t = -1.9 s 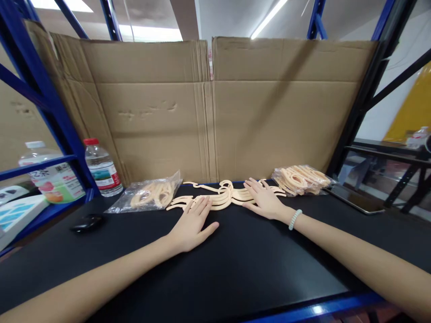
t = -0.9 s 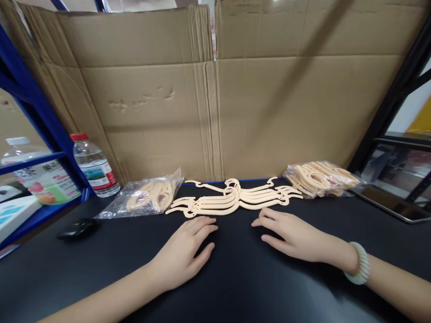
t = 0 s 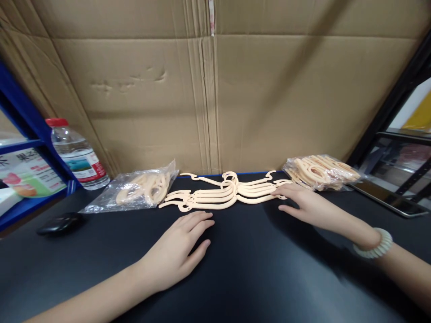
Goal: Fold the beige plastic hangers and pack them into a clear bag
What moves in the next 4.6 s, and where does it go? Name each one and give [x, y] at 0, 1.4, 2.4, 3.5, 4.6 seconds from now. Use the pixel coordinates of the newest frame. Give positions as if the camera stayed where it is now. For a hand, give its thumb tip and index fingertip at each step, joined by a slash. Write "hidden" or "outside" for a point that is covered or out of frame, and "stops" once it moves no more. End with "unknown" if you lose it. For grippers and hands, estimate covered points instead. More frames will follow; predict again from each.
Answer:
beige folding plastic hanger: [236, 197] [237, 193] [234, 192] [231, 197] [228, 266]
left hand: [204, 240]/[215, 226] [198, 224]/[203, 221] [201, 225]/[199, 198] [201, 215]/[199, 218] [219, 223]/[213, 230]
right hand: [280, 206]/[271, 198] [284, 190]/[281, 191] [273, 202]/[267, 198] [280, 200]/[273, 202] [248, 253]/[248, 249]

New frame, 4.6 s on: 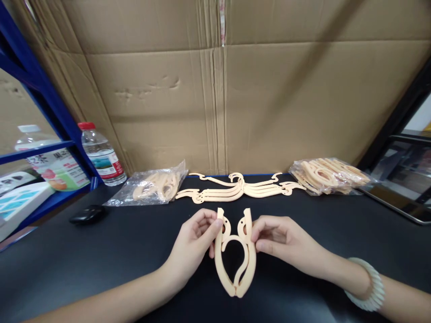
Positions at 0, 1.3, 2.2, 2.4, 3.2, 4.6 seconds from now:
beige folding plastic hanger: [235, 256] [241, 253] [237, 242] [236, 235] stops
left hand: [227, 218]/[221, 225] [234, 234]/[229, 225] [226, 253]/[235, 238] [228, 250]/[234, 232] [218, 233]/[225, 224] [211, 214]/[216, 210]
right hand: [253, 245]/[253, 242] [255, 269]/[252, 263] [263, 252]/[244, 240] [263, 250]/[243, 233] [275, 201]/[269, 198] [276, 204]/[269, 201]

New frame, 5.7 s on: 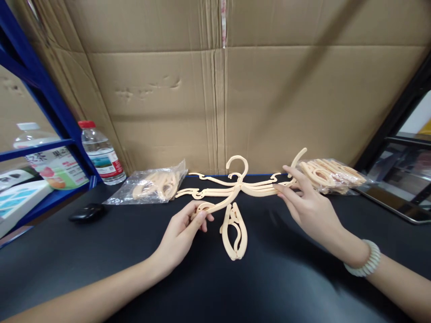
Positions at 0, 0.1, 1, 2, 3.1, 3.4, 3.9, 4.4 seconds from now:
beige folding plastic hanger: [238, 188] [238, 188] [242, 211] [239, 243] [243, 243] [240, 249] [266, 224] [261, 227]
left hand: [208, 209]/[212, 214] [208, 209]/[212, 213] [209, 209]/[207, 214] [226, 221]/[224, 229] [232, 229]/[230, 238] [232, 228]/[233, 231] [234, 269]/[246, 248] [231, 275]/[248, 256]
right hand: [285, 192]/[277, 187] [286, 193]/[275, 187] [283, 190]/[276, 183] [259, 245]/[249, 248] [261, 265]/[240, 239] [259, 268]/[240, 245] [266, 218]/[256, 212] [269, 253]/[253, 221]

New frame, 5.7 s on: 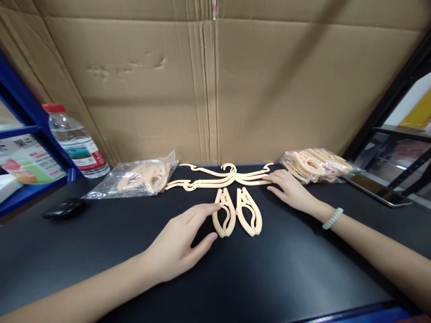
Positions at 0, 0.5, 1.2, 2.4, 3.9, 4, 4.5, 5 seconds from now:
beige folding plastic hanger: [234, 180] [235, 176] [241, 175] [231, 184] [231, 229] [232, 228] [233, 226] [236, 234]
left hand: [212, 232]/[222, 208] [211, 231]/[219, 209] [197, 203]/[194, 188] [197, 200]/[202, 201] [218, 214]/[217, 215] [220, 218]/[217, 218] [224, 226]/[224, 218] [224, 223]/[224, 218]
right hand: [268, 186]/[262, 181] [268, 183]/[268, 184] [277, 176]/[272, 175] [276, 183]/[274, 181] [256, 241]/[233, 228] [255, 246]/[232, 223] [255, 250]/[234, 222] [257, 263]/[236, 238]

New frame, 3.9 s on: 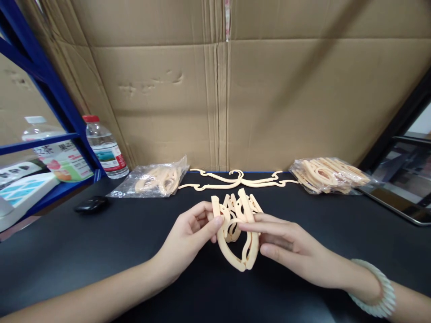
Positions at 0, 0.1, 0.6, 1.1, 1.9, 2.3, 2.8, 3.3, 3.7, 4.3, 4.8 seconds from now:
beige folding plastic hanger: [231, 218] [231, 218] [231, 218] [231, 218] [231, 218] [231, 218] [230, 218] [232, 208] stops
beige folding plastic hanger: [238, 233] [239, 232] [239, 231] [242, 239] [223, 230] [207, 222] [206, 218] [211, 210] stops
left hand: [226, 218]/[225, 219] [227, 222]/[225, 222] [231, 230]/[231, 222] [231, 227]/[231, 222] [220, 212]/[218, 212] [208, 207]/[203, 201] [229, 290]/[231, 229] [231, 276]/[237, 225] [213, 219]/[217, 202] [209, 211]/[213, 207] [201, 199]/[196, 184]
right hand: [261, 247]/[240, 232] [261, 252]/[238, 228] [260, 257]/[240, 227] [262, 269]/[242, 242] [268, 261]/[251, 226] [277, 204]/[261, 199] [254, 274]/[236, 223] [251, 257]/[235, 218] [273, 195]/[267, 180] [276, 189]/[275, 190] [283, 183]/[282, 183]

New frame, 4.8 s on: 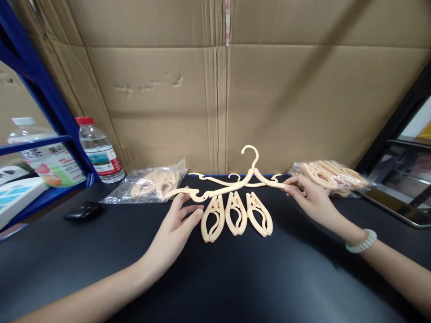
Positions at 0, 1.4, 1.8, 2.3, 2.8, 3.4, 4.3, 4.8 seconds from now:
beige folding plastic hanger: [246, 182] [238, 187] [245, 222] [244, 241] [242, 236] [242, 240] [281, 200] [281, 214]
left hand: [202, 205]/[196, 189] [205, 204]/[209, 205] [210, 209]/[205, 219] [229, 228]/[227, 231] [232, 238]/[231, 226] [229, 231]/[225, 224] [228, 262]/[233, 221] [232, 275]/[236, 224]
right hand: [285, 187]/[284, 187] [287, 192]/[280, 186] [283, 201]/[278, 189] [267, 244]/[261, 239] [263, 267]/[243, 232] [267, 282]/[249, 254] [278, 200]/[281, 209] [275, 212]/[284, 214]

